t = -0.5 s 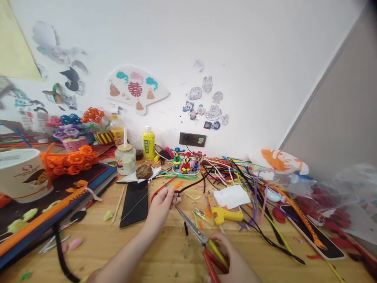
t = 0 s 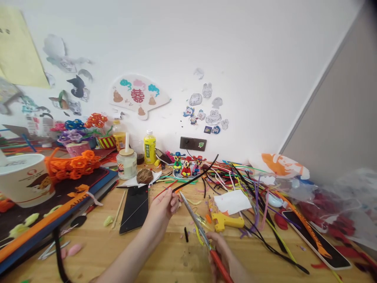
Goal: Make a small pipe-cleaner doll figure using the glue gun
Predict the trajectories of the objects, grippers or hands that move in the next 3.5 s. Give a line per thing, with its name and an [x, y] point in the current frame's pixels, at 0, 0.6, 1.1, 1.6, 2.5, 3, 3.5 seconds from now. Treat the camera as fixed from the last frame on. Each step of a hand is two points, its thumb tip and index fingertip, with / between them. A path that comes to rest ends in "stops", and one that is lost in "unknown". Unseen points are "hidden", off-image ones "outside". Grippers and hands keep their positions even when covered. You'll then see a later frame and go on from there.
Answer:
scissors with red and yellow handles: [208, 238] [205, 233] [203, 226] [205, 219] [193, 258] stops
long black pipe cleaner: [197, 177] [202, 203] [204, 203] [207, 206] [207, 206] [207, 206] [229, 185]
short black pipe cleaner piece: hidden hidden hidden [177, 200] [170, 197] hidden hidden
yellow glue gun: [221, 220] [221, 220] [221, 220] [221, 220] [221, 220] [231, 206] [245, 193]
left hand: [175, 188]/[175, 199] [184, 196]/[183, 209] [186, 196]/[183, 209] [177, 193]/[176, 203] [173, 190]/[165, 197] unknown

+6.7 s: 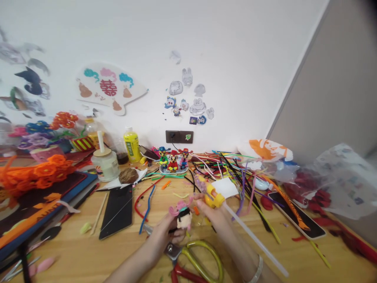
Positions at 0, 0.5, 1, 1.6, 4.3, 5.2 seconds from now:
yellow glue gun: [211, 196] [209, 199] [209, 201] [209, 201] [203, 213] [205, 212]
pipe-cleaner doll head with pink hat: [183, 215] [186, 209] [185, 211] [186, 212] [172, 200] [171, 200]
left hand: [180, 208]/[186, 216] [185, 213]/[187, 215] [184, 214]/[186, 206] [186, 218]/[191, 210] [177, 210]/[173, 208] [175, 206]/[175, 200]
right hand: [198, 201]/[198, 198] [193, 210]/[195, 198] [192, 210]/[196, 194] [192, 212]/[193, 205] [199, 220]/[198, 221] [200, 219]/[197, 219]

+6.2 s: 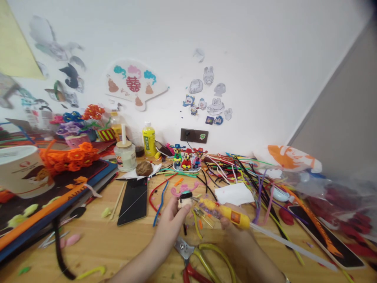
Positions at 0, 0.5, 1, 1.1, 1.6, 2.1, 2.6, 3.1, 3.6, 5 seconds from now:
short black pipe cleaner piece: hidden hidden [179, 215] [182, 218] [189, 220] [191, 221] [194, 223] [224, 195] [203, 213] [203, 215]
yellow glue gun: [226, 214] [223, 208] [221, 203] [219, 205] [225, 210] stops
pipe-cleaner doll head with pink hat: [185, 197] [185, 196] [182, 193] [184, 195] [184, 198] [185, 200] [181, 195] [189, 198] [197, 206] [201, 211]
left hand: [192, 203]/[190, 193] [192, 203]/[189, 194] [185, 198]/[183, 207] [189, 199]/[187, 207] [189, 200]/[191, 205] [188, 202]/[192, 205] [183, 196]/[185, 203] [194, 203]/[192, 209] [204, 217]/[200, 205] [206, 221]/[205, 204]

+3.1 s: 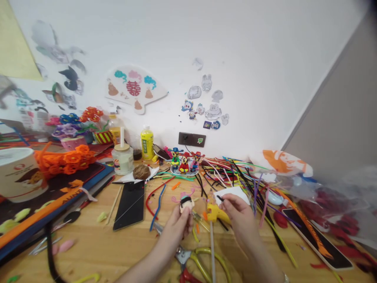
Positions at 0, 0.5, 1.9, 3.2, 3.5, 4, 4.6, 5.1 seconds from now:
short black pipe cleaner piece: [220, 198] [200, 217] [200, 219] [197, 214] [197, 213] [202, 213] [200, 215] [199, 217]
pipe-cleaner doll head with pink hat: [186, 202] [195, 210] [199, 214] [195, 212] [195, 211] [200, 212] [196, 214] [196, 215]
left hand: [191, 206]/[190, 212] [201, 220]/[198, 208] [203, 225]/[202, 208] [202, 221]/[202, 207] [203, 221]/[199, 211] [199, 216]/[195, 201] [199, 221]/[197, 208] [196, 224]/[197, 210]
right hand: [224, 201]/[223, 198] [208, 216]/[204, 220] [207, 220]/[204, 216] [202, 221]/[201, 210] [202, 219]/[199, 208] [207, 213]/[204, 206] [208, 220]/[201, 213] [207, 222]/[200, 215]

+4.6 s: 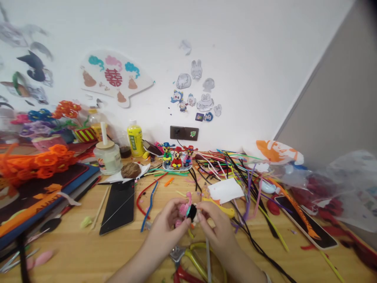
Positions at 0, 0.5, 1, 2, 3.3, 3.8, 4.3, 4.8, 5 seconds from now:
left hand: [192, 218]/[189, 205] [189, 221]/[190, 207] [187, 224]/[190, 207] [187, 224]/[190, 208] [187, 226]/[189, 208] [190, 222]/[191, 207] [186, 213]/[190, 205] stops
right hand: [201, 217]/[194, 210] [200, 218]/[193, 212] [200, 218]/[193, 213] [201, 218]/[195, 214] [200, 219]/[193, 215] [200, 223]/[193, 214] [197, 223]/[194, 213] [194, 223]/[191, 213] [194, 222]/[191, 213]

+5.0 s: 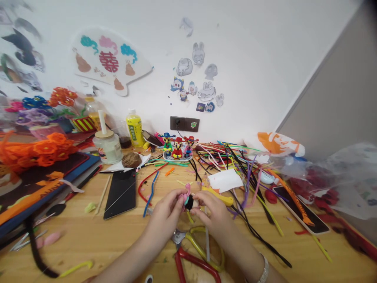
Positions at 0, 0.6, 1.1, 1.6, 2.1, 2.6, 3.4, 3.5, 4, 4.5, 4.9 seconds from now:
pipe-cleaner doll head with pink hat: [187, 200] [188, 201] [189, 202] [189, 203] [190, 204] [188, 204] [190, 203] [190, 203] [188, 204] [193, 207] [189, 208]
left hand: [186, 198]/[190, 194] [185, 198]/[189, 194] [186, 200]/[190, 196] [187, 201]/[192, 198] [188, 202]/[192, 200] [189, 199]/[191, 198] [194, 208]/[191, 198] [193, 209]/[191, 199] [192, 210]/[190, 201] [195, 210]/[195, 203] [189, 197]/[193, 203]
right hand: [194, 209]/[191, 201] [193, 209]/[191, 202] [195, 210]/[192, 202] [196, 212]/[192, 201] [196, 214]/[192, 204] [196, 213]/[193, 202] [198, 200]/[195, 199] [197, 201]/[194, 201] [198, 201]/[193, 207] [202, 196]/[203, 209] [194, 201]/[194, 204]

